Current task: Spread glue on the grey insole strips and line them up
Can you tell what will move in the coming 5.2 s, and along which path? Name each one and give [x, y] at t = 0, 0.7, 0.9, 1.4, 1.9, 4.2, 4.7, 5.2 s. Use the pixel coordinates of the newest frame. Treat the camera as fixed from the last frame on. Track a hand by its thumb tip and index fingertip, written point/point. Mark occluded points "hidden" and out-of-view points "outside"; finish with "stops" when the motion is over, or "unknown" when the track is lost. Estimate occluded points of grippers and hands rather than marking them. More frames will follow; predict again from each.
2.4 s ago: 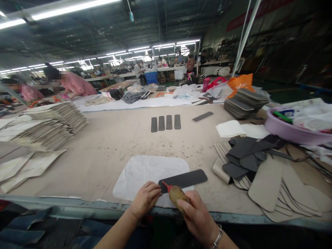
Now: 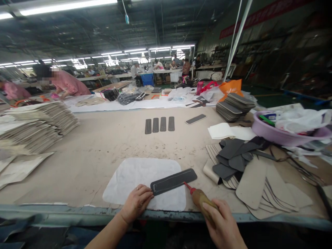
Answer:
glue bottle with red nozzle: [202, 203] [192, 197] [209, 192] [214, 191] [201, 200] hidden hidden hidden
dark grey insole strip: [174, 182] [174, 182] [174, 182] [174, 182] [174, 182] [140, 128] stops
left hand: [151, 196]/[155, 195] [151, 196]/[155, 195] [151, 196]/[155, 194] [151, 196]/[155, 194] [151, 196]/[155, 195] [142, 136]/[142, 137] [143, 136]/[142, 136] [151, 140]/[149, 140]
right hand: [209, 214]/[203, 206] [200, 210]/[191, 203] [216, 203]/[211, 195] [218, 200]/[215, 192] [209, 210]/[204, 202] unknown

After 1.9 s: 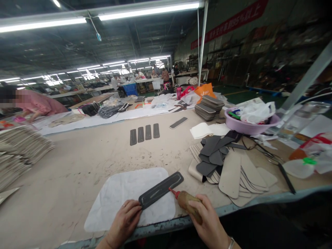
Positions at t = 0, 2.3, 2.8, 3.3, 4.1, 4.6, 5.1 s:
glue bottle with red nozzle: [187, 203] hidden hidden hidden [258, 192] [254, 194] [204, 204]
dark grey insole strip: [161, 190] [124, 140] stops
dark grey insole strip: [210, 145] [210, 145] [210, 145] [210, 145] [211, 145] [200, 143] [169, 194]
left hand: [139, 211]/[143, 209] [127, 149]/[127, 149] [128, 148]/[128, 149] [135, 152]/[134, 151] [210, 155]/[207, 152] [187, 148]/[186, 149] [145, 215]/[149, 211]

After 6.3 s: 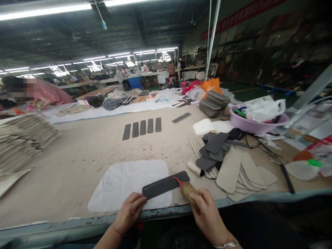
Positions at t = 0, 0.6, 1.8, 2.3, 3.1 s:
glue bottle with red nozzle: [190, 194] [176, 200] [203, 198] [176, 204] [206, 192]
right hand: [196, 202]/[190, 196] [183, 209]/[179, 202] [204, 208]/[204, 199] [185, 213]/[177, 206] [208, 199]/[208, 192]

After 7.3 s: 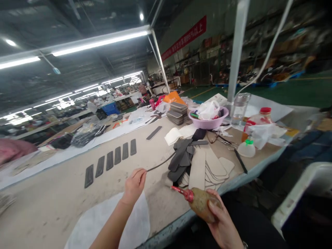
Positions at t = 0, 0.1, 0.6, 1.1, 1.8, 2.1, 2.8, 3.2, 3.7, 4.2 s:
glue bottle with red nozzle: [202, 204] [200, 204] [162, 222] [131, 242] [169, 212] [170, 209] [135, 248] [153, 237] [175, 214] [149, 236]
dark grey insole strip: [162, 163] [154, 178] [151, 212] [152, 211] [149, 213] [150, 214] [152, 211] [150, 212] stops
left hand: [146, 174]/[147, 172] [131, 198]/[134, 194] outside/[125, 245] stops
right hand: [210, 203]/[209, 193] [206, 205]/[206, 194] [165, 227]/[168, 213] [141, 246]/[130, 245] [174, 219]/[169, 211] [173, 216]/[170, 208] outside [160, 245]/[154, 236] [177, 224]/[177, 213] [159, 241]/[149, 235]

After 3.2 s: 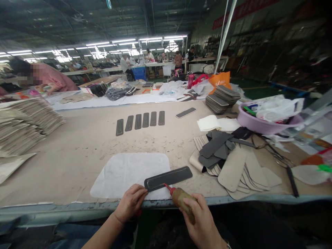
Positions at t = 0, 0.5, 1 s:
glue bottle with red nozzle: [182, 201] [206, 194] [177, 198]
right hand: [187, 210]/[184, 201] [206, 203]/[208, 194] [185, 206]/[179, 198]

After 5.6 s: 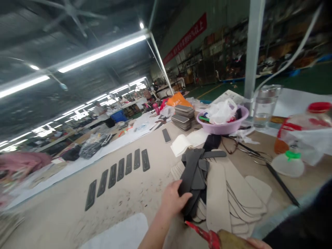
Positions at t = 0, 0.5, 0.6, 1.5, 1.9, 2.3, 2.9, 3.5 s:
dark grey insole strip: [190, 171] [170, 174] [156, 188] outside outside outside outside outside
left hand: [188, 193]/[182, 180] [163, 187]/[161, 176] [139, 208]/[140, 192] outside outside stops

